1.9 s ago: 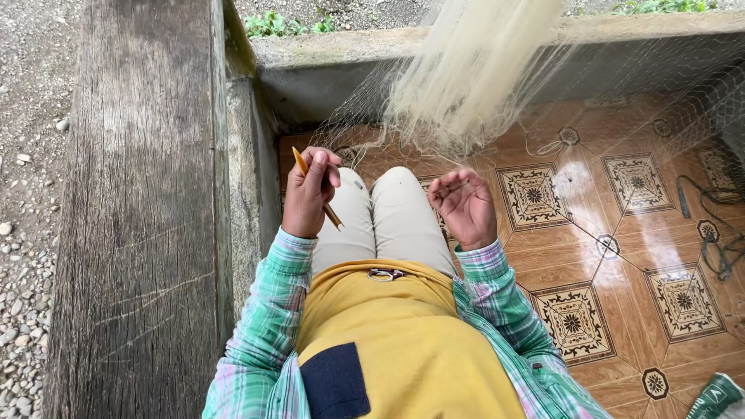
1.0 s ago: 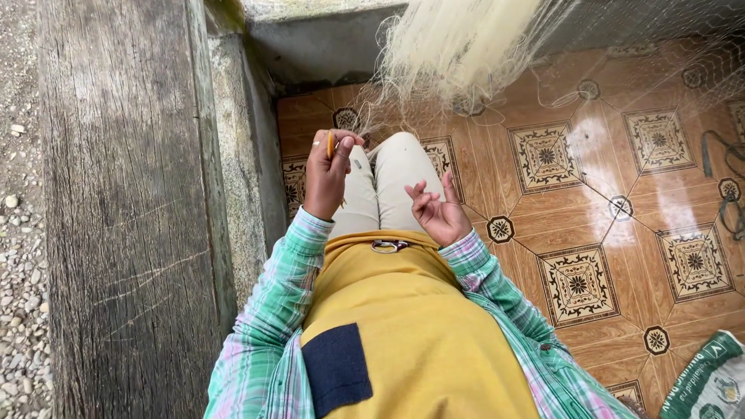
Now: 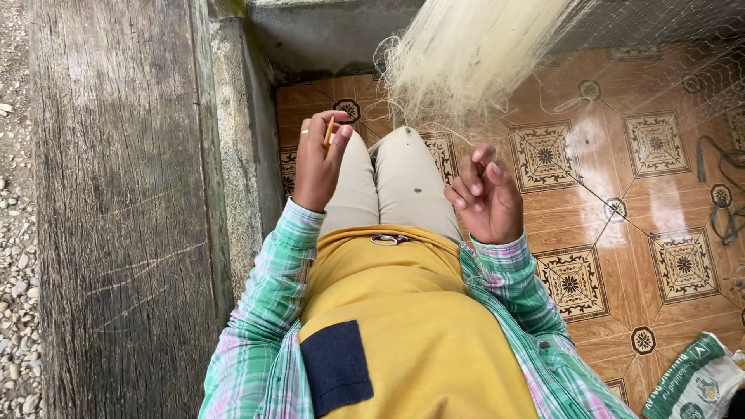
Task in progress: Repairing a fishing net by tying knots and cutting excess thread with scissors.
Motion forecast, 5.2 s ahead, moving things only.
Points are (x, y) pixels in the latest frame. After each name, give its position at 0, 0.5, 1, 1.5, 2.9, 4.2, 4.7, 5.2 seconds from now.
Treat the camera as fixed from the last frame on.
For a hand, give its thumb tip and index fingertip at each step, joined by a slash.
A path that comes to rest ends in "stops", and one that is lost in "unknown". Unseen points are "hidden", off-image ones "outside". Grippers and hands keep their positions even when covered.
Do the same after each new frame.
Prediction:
orange netting needle: (327, 140) (388, 195) (353, 191) (394, 201) (387, 208) (371, 185) (368, 185) (371, 190)
white nylon fishing net: (466, 58) (466, 58) (468, 60) (458, 63) (463, 67) (452, 69) stops
left hand: (349, 125)/(343, 115) (430, 201)/(421, 156) (370, 169)/(394, 186) (420, 215)/(408, 164) (415, 184)/(429, 171) (393, 166)/(394, 169) (390, 165)/(391, 167) (395, 171)/(395, 171)
right hand: (491, 165)/(478, 157) (497, 175)/(480, 167) (500, 178)/(483, 173) (497, 179)/(480, 173) (469, 193)/(464, 166) (478, 176)/(472, 168) (453, 184)/(421, 169) (438, 177)/(406, 184)

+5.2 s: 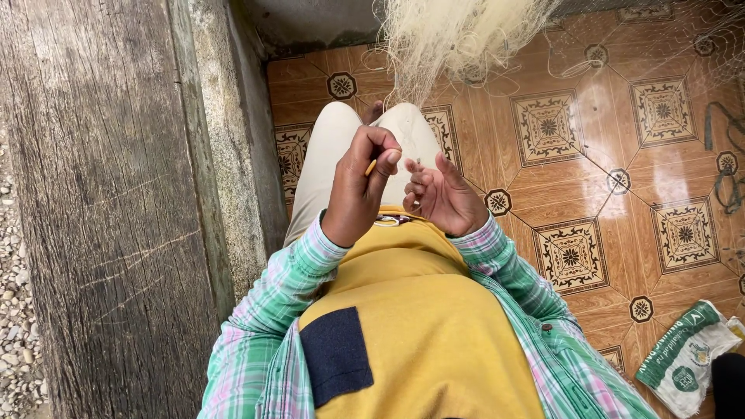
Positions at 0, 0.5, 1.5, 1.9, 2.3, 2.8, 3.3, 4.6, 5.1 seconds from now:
orange netting needle: (369, 172) (365, 165) (389, 219) (402, 202) (395, 195) (396, 196) (402, 208) (389, 210) (396, 208)
left hand: (394, 150)/(394, 150) (389, 144)/(389, 147) (424, 194)/(435, 185) (421, 194)/(419, 181) (415, 184)/(412, 180) (418, 181)/(413, 176) (425, 193)/(421, 195) (390, 219)/(391, 213) (390, 229)/(402, 209)
right hand: (440, 155)/(406, 163) (436, 186)/(423, 172) (480, 154)/(466, 158) (459, 165)/(444, 171) (441, 190)/(432, 180) (436, 196)/(435, 185) (443, 186)/(443, 183) (424, 166)/(421, 159) (457, 150)/(456, 143)

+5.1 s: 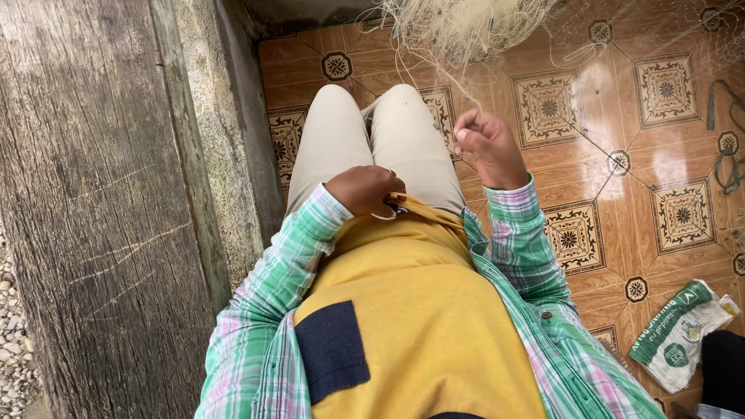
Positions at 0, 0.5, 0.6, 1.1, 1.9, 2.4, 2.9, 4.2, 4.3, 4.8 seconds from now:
orange netting needle: (393, 196) (390, 203) (390, 201) (369, 191) (399, 198) (388, 187) (380, 170) (381, 170) (379, 167) (375, 168)
scissors with purple and white handles: (392, 211) (394, 219) (395, 216) (425, 218) (476, 177) (474, 174) (454, 144) (455, 145) (455, 142) (468, 146)
left hand: (388, 217)/(400, 196) (385, 223)/(396, 206) (383, 220)/(397, 202) (385, 235)/(408, 209) (423, 204)/(429, 167) (416, 199)/(424, 166) (399, 170)/(404, 140) (402, 170)/(409, 136) (402, 166)/(407, 129) (406, 162)/(410, 132)
right hand: (457, 135)/(456, 127) (469, 130)/(467, 124) (469, 128)/(467, 121) (486, 130)/(481, 123) (500, 128)/(496, 127) (497, 130)/(493, 129) (492, 137)/(490, 135) stops

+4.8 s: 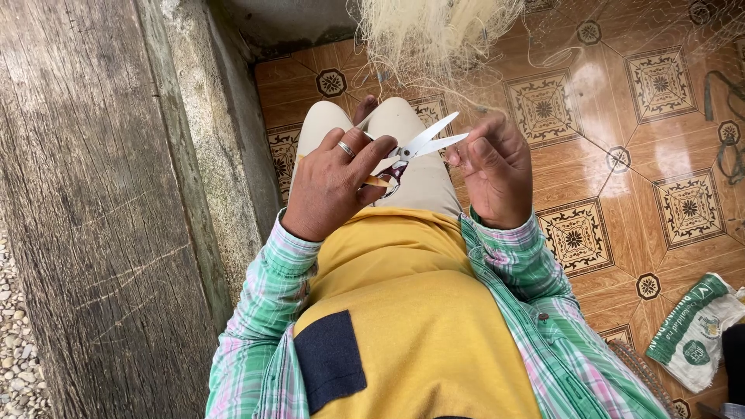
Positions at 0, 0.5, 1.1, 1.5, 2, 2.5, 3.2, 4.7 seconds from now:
orange netting needle: (363, 178) (358, 179) (361, 180) (366, 184) (368, 185) (374, 191) (368, 180) (375, 186)
scissors with purple and white handles: (405, 154) (416, 163) (420, 164) (420, 164) (418, 166) (414, 173) stops
left hand: (393, 171)/(394, 142) (400, 176)/(403, 150) (404, 178)/(408, 153) (404, 184)/(411, 155) (401, 186)/(412, 156) (397, 192)/(409, 163) (399, 185)/(405, 158) (390, 184)/(404, 159)
right hand: (474, 142)/(471, 140) (478, 138)/(476, 137) (464, 147)/(466, 147) stops

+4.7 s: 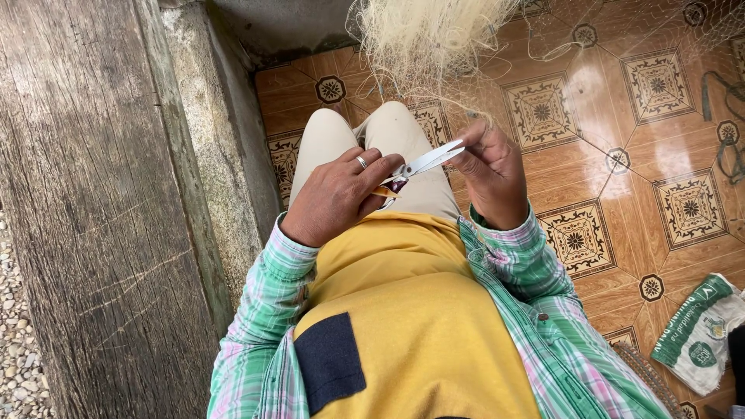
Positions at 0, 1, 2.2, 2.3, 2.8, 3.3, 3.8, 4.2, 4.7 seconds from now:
orange netting needle: (372, 190) (375, 207) (371, 177) (364, 175) (355, 173) (351, 166) stops
scissors with purple and white handles: (406, 171) (388, 215) (352, 217) stops
left hand: (387, 187)/(401, 163) (372, 225)/(381, 202) (404, 158)/(404, 150) (390, 150)/(391, 151) (372, 143)/(375, 148) (359, 133)/(364, 139) (352, 129)/(358, 136) (361, 132)/(365, 139) (390, 158)/(387, 155)
right hand: (456, 150)/(458, 148) (489, 126)/(462, 126) (448, 153)/(437, 159) (453, 151)/(441, 155) (454, 156)/(445, 161) (444, 165)/(439, 170) (438, 167)/(433, 173) (432, 167)/(429, 171) (427, 168)/(421, 173)

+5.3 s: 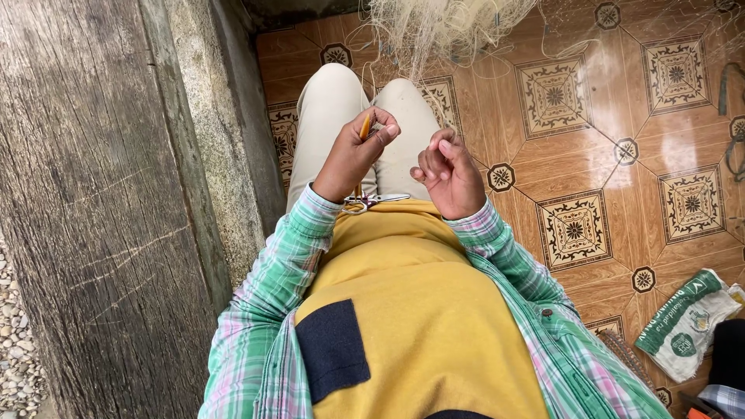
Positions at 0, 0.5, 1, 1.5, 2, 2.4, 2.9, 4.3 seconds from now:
orange netting needle: (362, 148) (355, 147) (343, 141) (349, 117) (376, 133) (411, 158) (386, 162) (419, 137)
white nylon fishing net: (448, 26) (453, 15) (456, 11) outside outside outside outside outside
left hand: (396, 127)/(397, 129) (389, 120)/(389, 122) (359, 103)/(366, 98) (368, 120)/(362, 96) (398, 134)/(395, 113) (418, 159)/(419, 133) (416, 155)/(423, 130) (409, 158)/(429, 120)
right hand: (441, 145)/(435, 147) (442, 141)/(434, 136) (474, 142)/(473, 135) (439, 146)/(437, 130) (442, 151)/(457, 124) (413, 162)/(413, 172) (424, 156)/(421, 172) (461, 128)/(449, 145)

